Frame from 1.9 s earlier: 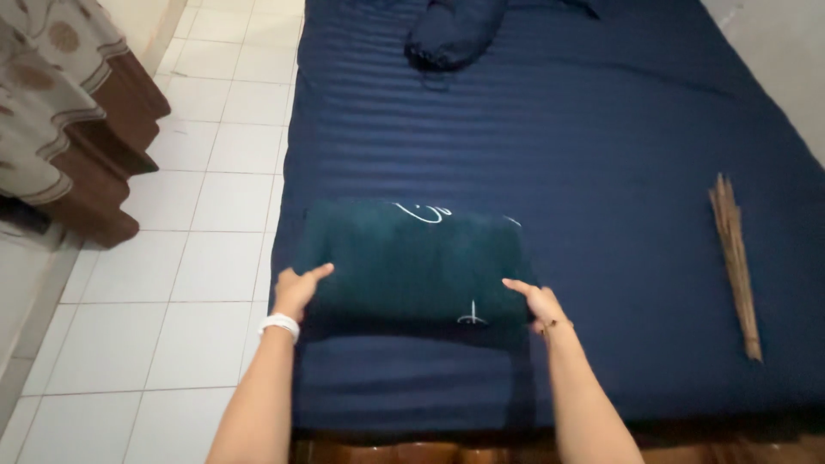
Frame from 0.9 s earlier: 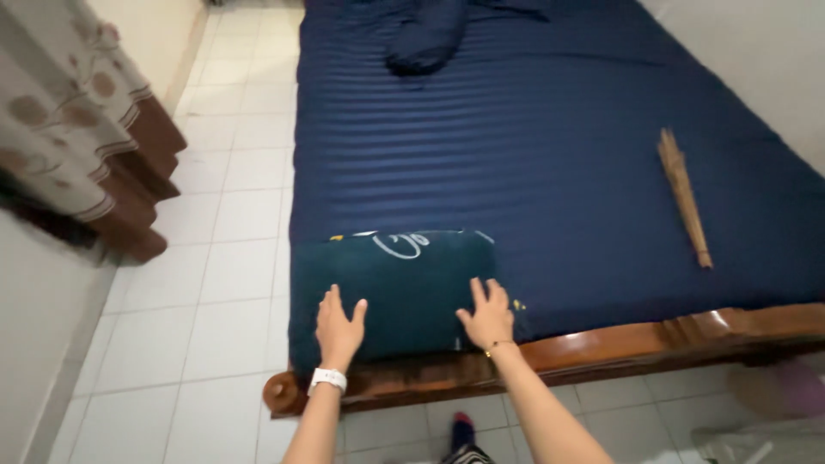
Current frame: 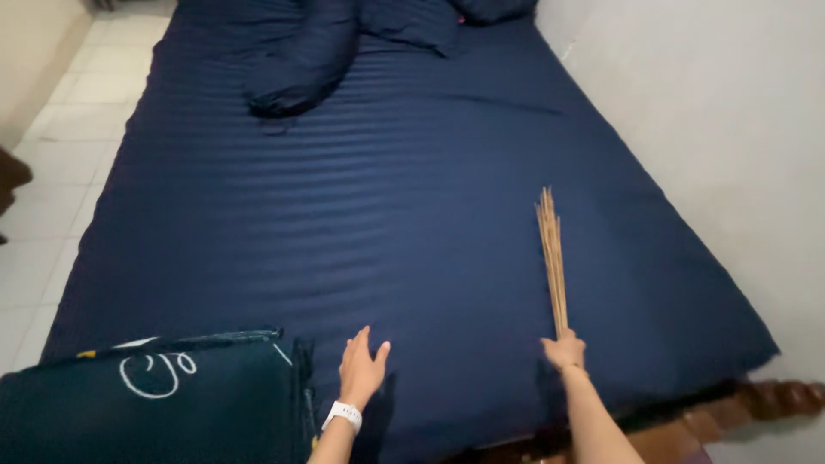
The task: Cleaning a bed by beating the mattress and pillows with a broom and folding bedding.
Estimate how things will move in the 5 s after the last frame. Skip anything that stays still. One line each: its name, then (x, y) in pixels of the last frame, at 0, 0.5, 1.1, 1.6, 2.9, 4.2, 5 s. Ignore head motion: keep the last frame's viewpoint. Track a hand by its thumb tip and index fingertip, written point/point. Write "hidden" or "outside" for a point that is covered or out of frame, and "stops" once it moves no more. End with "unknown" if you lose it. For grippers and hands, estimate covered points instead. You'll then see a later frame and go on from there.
stick broom: (554, 268) (543, 289) (362, 233) (132, 368) outside outside (190, 148)
left hand: (387, 344)/(365, 325) (337, 374)/(313, 361) (240, 358)/(226, 349) (155, 411)/(132, 402) outside outside (70, 159)/(87, 162)
right hand: (542, 338)/(566, 328) (536, 356)/(558, 353) (396, 309)/(394, 312) (256, 379)/(273, 381) outside outside (228, 216)/(224, 228)

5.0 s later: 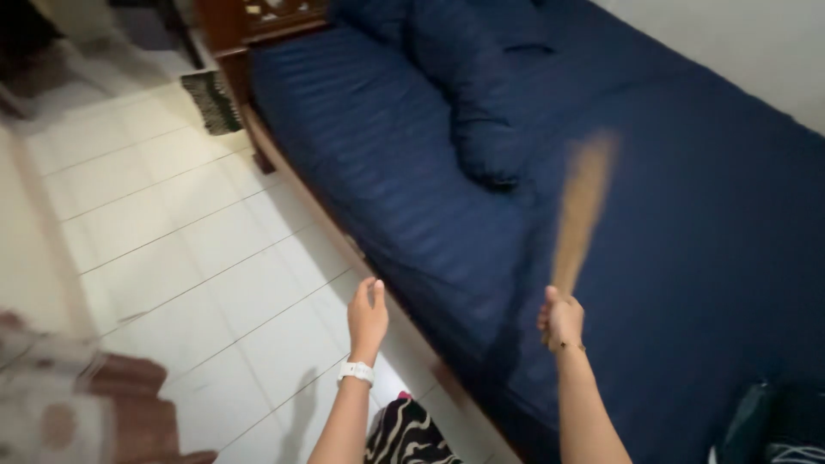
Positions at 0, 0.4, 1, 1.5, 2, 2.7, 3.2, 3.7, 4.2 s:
stick broom: (576, 235) (296, 296) (361, 272) (373, 212) (374, 169) (366, 204) (363, 163) (389, 106) (398, 91)
left hand: (379, 283)/(373, 279) (371, 223)/(365, 221) (348, 204)/(340, 202) (325, 195)/(320, 195) (328, 187)/(323, 190) (335, 169)/(328, 171) (336, 139)/(330, 141) (337, 108)/(330, 110) (345, 80)/(340, 84)
right hand: (550, 285)/(548, 298) (360, 328)/(370, 330) (368, 289)/(378, 301) (407, 243)/(419, 248) (413, 217)/(420, 222) (397, 219)/(406, 223) (397, 179)/(406, 182) (419, 135)/(422, 140) (415, 115)/(416, 123)

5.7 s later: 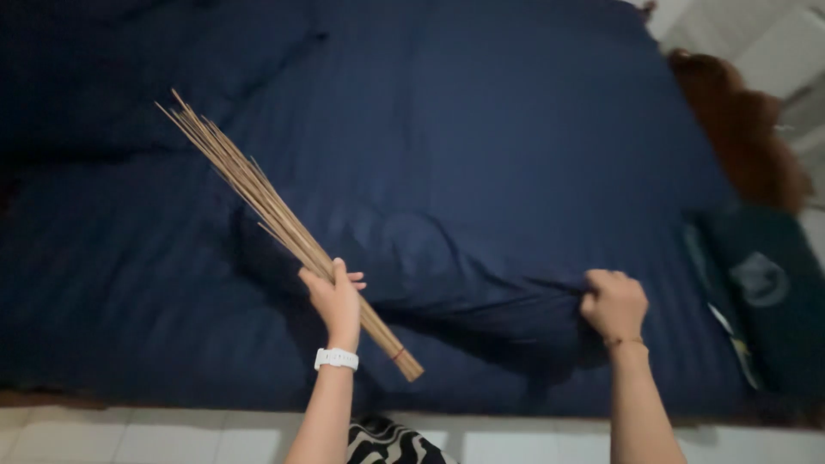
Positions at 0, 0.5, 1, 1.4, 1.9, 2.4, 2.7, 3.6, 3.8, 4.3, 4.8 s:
stick broom: (286, 232) (519, 324) (435, 384) (424, 316) (345, 350) (505, 363) (466, 304) (586, 360) (560, 362) (566, 432) (487, 360)
navy bolster pillow: (432, 290) (507, 342) (507, 342) (507, 342) (507, 342) (507, 342) (507, 342) (431, 361) (436, 369) (448, 407) (457, 401)
left hand: (339, 260)/(323, 258) (551, 371)/(533, 354) (368, 383)/(362, 365) (201, 363)/(203, 348) (233, 362)/(233, 350) (337, 326)/(335, 315) (353, 309)/(349, 299) (410, 345)/(423, 323) (418, 352)/(417, 353) (389, 401)/(401, 332) (382, 388)/(390, 373)
right hand: (587, 294)/(582, 287) (549, 451)/(547, 434) outside (386, 378)/(389, 384) (368, 428)/(374, 427) (481, 406)/(483, 411) (469, 407)/(468, 401) (567, 423)/(571, 440) (547, 424)/(552, 441) outside outside

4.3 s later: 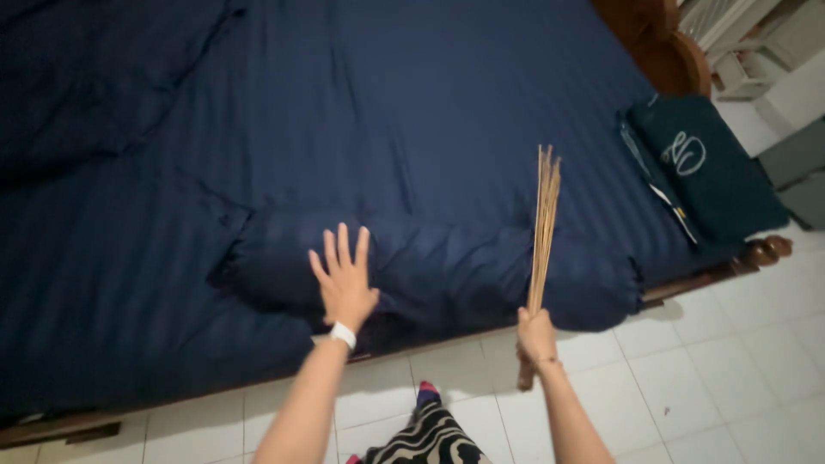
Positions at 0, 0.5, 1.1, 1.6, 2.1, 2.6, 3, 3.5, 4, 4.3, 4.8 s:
stick broom: (540, 258) (456, 220) (522, 284) (577, 237) (525, 249) (631, 297) (653, 102) outside (661, 3) (498, 47) (349, 160)
navy bolster pillow: (432, 273) (438, 265) (424, 252) (509, 258) (458, 241) (422, 148) outside outside outside stops
left hand: (374, 288)/(363, 221) (364, 279)/(367, 263) (395, 258)/(403, 258) (509, 253)/(507, 257) (444, 219)/(448, 222) (406, 101)/(414, 114) outside outside (531, 35)/(513, 38) (452, 119)/(441, 128) (373, 172)/(351, 186)
right hand: (521, 307)/(527, 320) (492, 313)/(502, 315) (521, 357)/(524, 364) (564, 375)/(554, 377) (531, 345)/(527, 351) (621, 363)/(607, 375) (559, 236)/(604, 203) (674, 109)/(700, 110) (635, 103)/(640, 110) (544, 108)/(545, 110) (463, 157)/(459, 158)

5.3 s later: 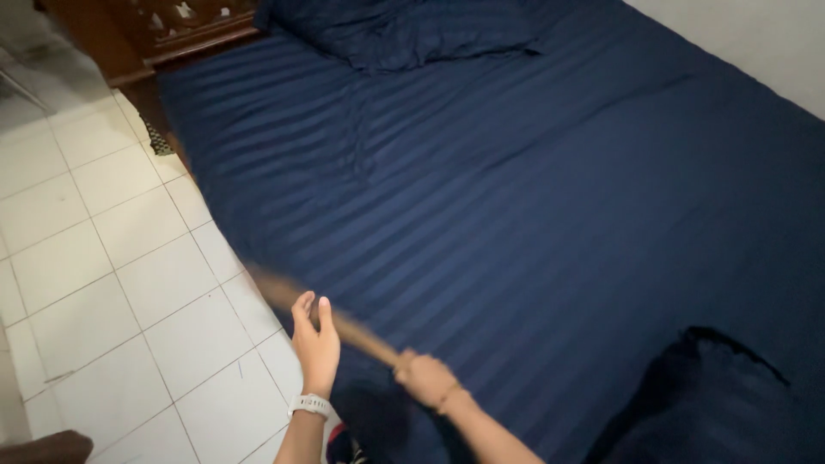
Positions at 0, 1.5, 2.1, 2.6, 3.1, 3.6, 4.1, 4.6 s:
stick broom: (348, 331) (536, 215) (315, 244) (292, 293) (386, 281) (429, 289) (585, 336) (370, 247)
left hand: (322, 301)/(311, 293) (272, 221)/(266, 217) (238, 241)/(233, 240) (260, 250)/(255, 245) (271, 261)/(262, 254) (257, 260)/(251, 255) (292, 265)/(287, 259) (310, 253)/(307, 247)
right hand: (409, 367)/(410, 365) (458, 255)/(456, 259) (376, 275)/(374, 275) (355, 322)/(364, 319) (411, 375)/(410, 375) (392, 375)/(397, 372) (501, 345)/(492, 364) (404, 349)/(404, 342)

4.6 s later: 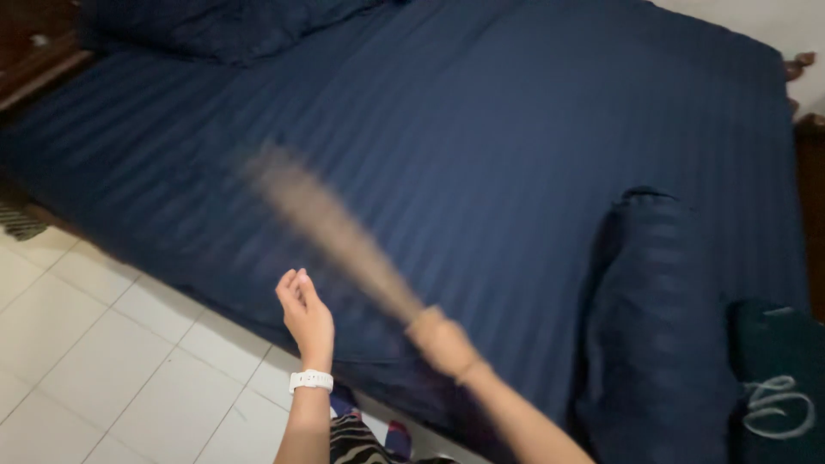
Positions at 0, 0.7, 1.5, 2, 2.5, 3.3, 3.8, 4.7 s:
stick broom: (355, 251) (492, 176) (270, 231) (228, 243) (189, 156) (328, 6) (376, 93) (327, 75)
navy rectangular pillow: (168, 23) (168, 23) (168, 23) (168, 23) (168, 23) (168, 23) outside outside
left hand: (302, 277)/(294, 271) (223, 269)/(230, 265) (173, 210)/(175, 208) (140, 231)/(142, 230) (67, 218)/(74, 218) (147, 26)/(140, 25) (188, 30)/(165, 11) (108, 23)/(120, 26)
right hand: (420, 340)/(417, 334) (457, 224)/(452, 242) (346, 278)/(348, 287) (303, 237)/(312, 235) (267, 190)/(277, 189) (317, 92)/(318, 106) (343, 159)/(339, 169) (311, 139)/(309, 157)

